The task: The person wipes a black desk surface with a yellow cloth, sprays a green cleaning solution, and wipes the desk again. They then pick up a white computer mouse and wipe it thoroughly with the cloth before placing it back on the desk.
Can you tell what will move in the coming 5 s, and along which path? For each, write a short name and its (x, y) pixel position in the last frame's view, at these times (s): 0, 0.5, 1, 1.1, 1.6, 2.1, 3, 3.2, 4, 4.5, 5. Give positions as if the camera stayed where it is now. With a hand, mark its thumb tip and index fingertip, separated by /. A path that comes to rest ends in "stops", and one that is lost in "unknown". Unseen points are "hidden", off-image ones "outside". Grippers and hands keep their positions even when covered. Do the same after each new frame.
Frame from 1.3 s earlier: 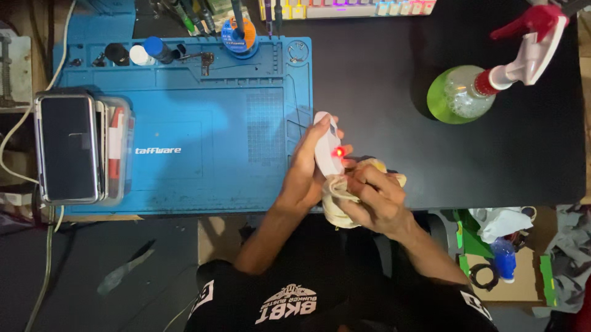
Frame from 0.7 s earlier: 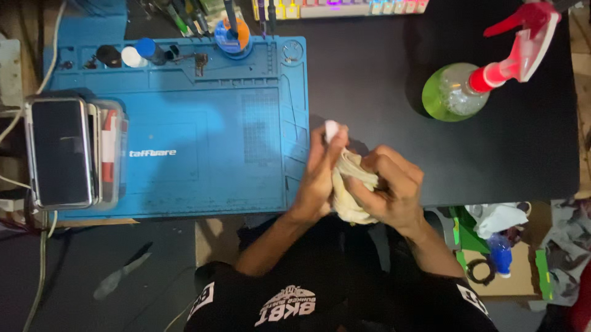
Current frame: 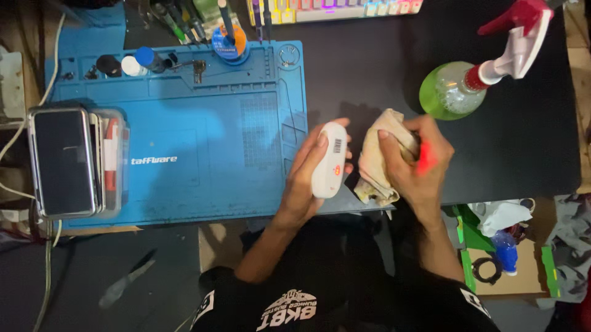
white computer mouse: (330, 160) (354, 137) (446, 164) (469, 167) (514, 150) (518, 128) stops
yellow cloth: (382, 159) (385, 168) (385, 168) (385, 168) (385, 168) (384, 172) (211, 153) (178, 153) (172, 140) (181, 145) (181, 145)
green spray bottle with red and white trigger: (469, 81) (469, 81) (469, 81) (469, 81) (469, 81) (469, 81) (469, 81) (469, 81) (469, 81) (469, 81) (296, 112)
left hand: (328, 139)/(346, 122) (331, 138)/(337, 105) (436, 189)/(445, 153) (441, 198)/(446, 165) (423, 219)/(421, 169) (393, 195)/(411, 167) (212, 139)/(189, 112) (168, 111)/(165, 100) (222, 209)/(192, 162) (212, 206)/(207, 181) (219, 171)/(208, 138)
right hand: (377, 132)/(393, 130) (348, 181)/(378, 119) (489, 174)/(465, 145) (505, 171)/(498, 145) (523, 154)/(583, 137) (483, 177)/(503, 151) (240, 193)/(249, 163) (207, 223)/(195, 194) (457, 99)/(479, 86) (445, 81)/(488, 54) (285, 122)/(301, 99)

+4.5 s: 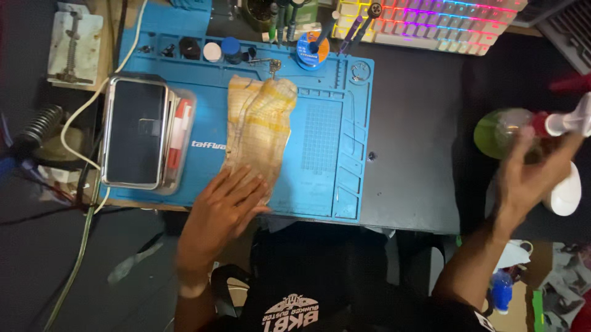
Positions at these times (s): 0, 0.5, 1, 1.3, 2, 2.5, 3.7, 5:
green spray bottle with red and white trigger: (526, 129) (375, 137) (329, 139) (332, 151) stops
left hand: (269, 211)/(268, 186) (286, 179)/(283, 145) (290, 163)/(282, 124) (295, 189)/(286, 157) (368, 175)/(381, 143) (360, 174)/(375, 142) (362, 170)/(380, 138) unknown
right hand: (518, 134)/(569, 118) (369, 146)/(392, 127) (315, 159)/(342, 132) (363, 178)/(384, 130) (569, 209)/(516, 162) (556, 203)/(504, 160) (544, 196)/(497, 157) (486, 218)/(463, 219)

